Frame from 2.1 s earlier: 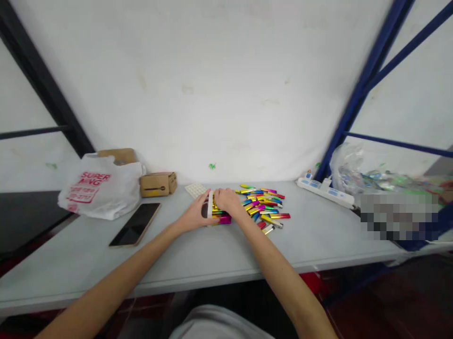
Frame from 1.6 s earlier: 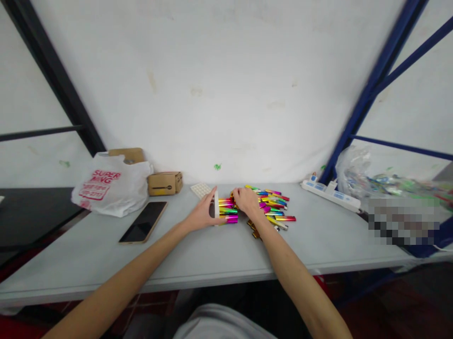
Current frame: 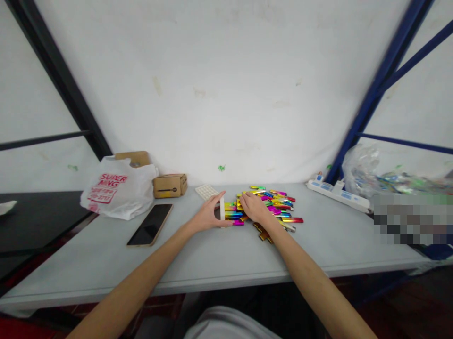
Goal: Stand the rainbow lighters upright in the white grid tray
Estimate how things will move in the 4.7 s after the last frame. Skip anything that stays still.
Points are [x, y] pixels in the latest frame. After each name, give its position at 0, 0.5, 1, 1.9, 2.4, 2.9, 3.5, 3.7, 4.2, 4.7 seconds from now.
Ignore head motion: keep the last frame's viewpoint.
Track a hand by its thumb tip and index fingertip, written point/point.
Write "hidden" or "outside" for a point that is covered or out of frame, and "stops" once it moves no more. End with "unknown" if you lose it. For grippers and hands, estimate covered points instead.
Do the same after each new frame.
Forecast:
white grid tray: [222, 208] [223, 208] [223, 208] [219, 207] [219, 207] [201, 212] [191, 213] [188, 214] [201, 213] [206, 211]
white grid tray: [206, 192] [206, 192] [206, 192] [206, 192] [206, 192] [206, 192] [206, 192] [200, 194] [198, 200] [203, 198]
left hand: [232, 224]/[226, 192] [233, 225]/[226, 192] [234, 225]/[227, 192] [230, 223]/[224, 192] [229, 219]/[225, 197] [207, 217]/[200, 209] [195, 224]/[190, 217] [189, 224]/[188, 216] [200, 218]/[202, 203] [208, 214]/[207, 206]
right hand: [239, 200]/[240, 204] [237, 197]/[236, 200] [232, 204]/[233, 206] [234, 204]/[234, 208] [227, 207]/[227, 208] [231, 206]/[230, 209] [215, 199]/[213, 199] [196, 195]/[196, 190] [212, 212]/[205, 211] [213, 207]/[211, 206]

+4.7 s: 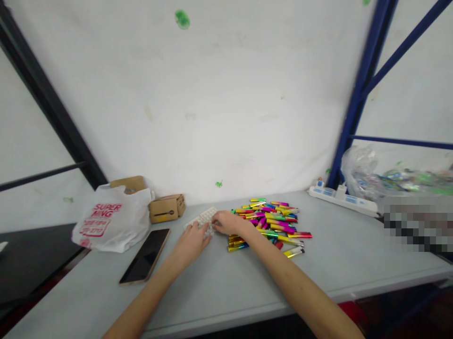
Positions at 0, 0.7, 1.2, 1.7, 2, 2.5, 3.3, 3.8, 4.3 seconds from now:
white grid tray: [206, 233] [198, 211] stops
white grid tray: [202, 218] [216, 207] [227, 271] [233, 246] [236, 247] [241, 243] [228, 252] [234, 247] [238, 245]
green and gold lighter: hidden hidden hidden hidden hidden [267, 218] [254, 204] [240, 225] [245, 211]
left hand: [209, 235]/[208, 226] [200, 214]/[201, 214] [207, 216]/[210, 215] [224, 261]/[227, 236] [226, 259]/[228, 236] [237, 255]/[230, 236] [216, 270]/[217, 246] [227, 262]/[222, 245] [234, 261]/[227, 242]
right hand: [214, 227]/[212, 225] [219, 219]/[220, 214] [243, 290]/[238, 284] [240, 263]/[238, 254] [270, 233]/[267, 227] [267, 218]/[266, 221] [247, 196]/[250, 200] [233, 235]/[237, 229] [239, 199]/[248, 216]

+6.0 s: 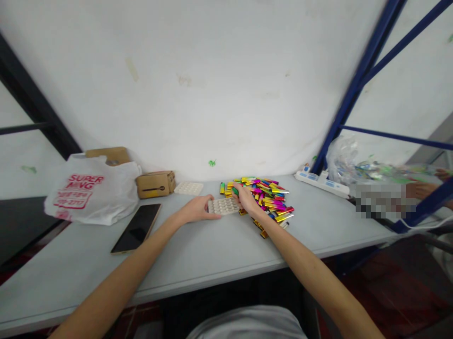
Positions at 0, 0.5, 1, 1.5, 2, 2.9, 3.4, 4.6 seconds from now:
green and gold lighter: [235, 191] [229, 193] [223, 195] [217, 197] [214, 198] stops
left hand: [221, 217]/[215, 205] [222, 222]/[217, 206] [217, 223]/[215, 206] [216, 224]/[213, 208] [217, 223]/[212, 210] [217, 223]/[207, 212] stops

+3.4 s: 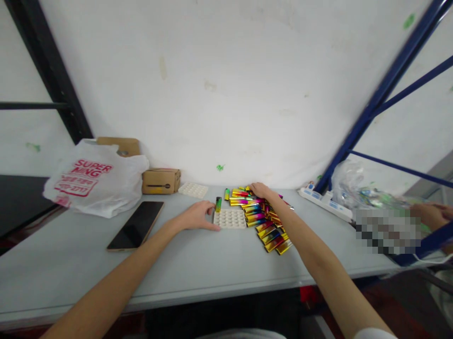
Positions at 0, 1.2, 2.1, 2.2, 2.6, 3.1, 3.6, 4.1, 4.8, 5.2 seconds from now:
silver and gold lighter: hidden hidden [251, 193] [249, 193] [252, 186] [234, 186] [229, 200] [228, 197] [220, 207] [218, 207]

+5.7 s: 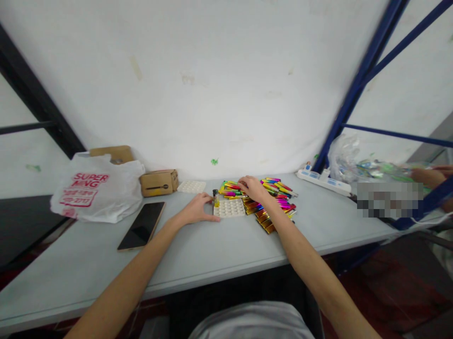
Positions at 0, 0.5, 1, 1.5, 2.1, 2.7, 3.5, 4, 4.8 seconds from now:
red and gold lighter: [238, 187] [239, 188] [230, 180] [231, 186] [233, 189] [232, 190] [226, 195] [219, 203] [217, 203]
right hand: [236, 184]/[236, 188] [236, 190]/[236, 187] [234, 175]/[235, 179] [230, 176]/[230, 179] [232, 178]/[234, 192] [232, 178]/[234, 194] [222, 187]/[226, 191] [217, 199]/[221, 200] [235, 185]/[235, 186]

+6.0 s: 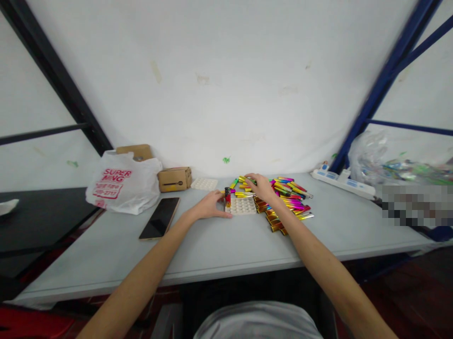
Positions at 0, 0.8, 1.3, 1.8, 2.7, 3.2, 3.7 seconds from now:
green and gold lighter: [248, 180] [244, 183] [245, 185] [239, 184] [228, 203] stops
right hand: [246, 181]/[243, 179] [234, 184]/[233, 184] [237, 182]/[238, 184] [237, 182]/[241, 190] [224, 204]/[234, 205] [261, 183]/[259, 183] [259, 187]/[262, 185]

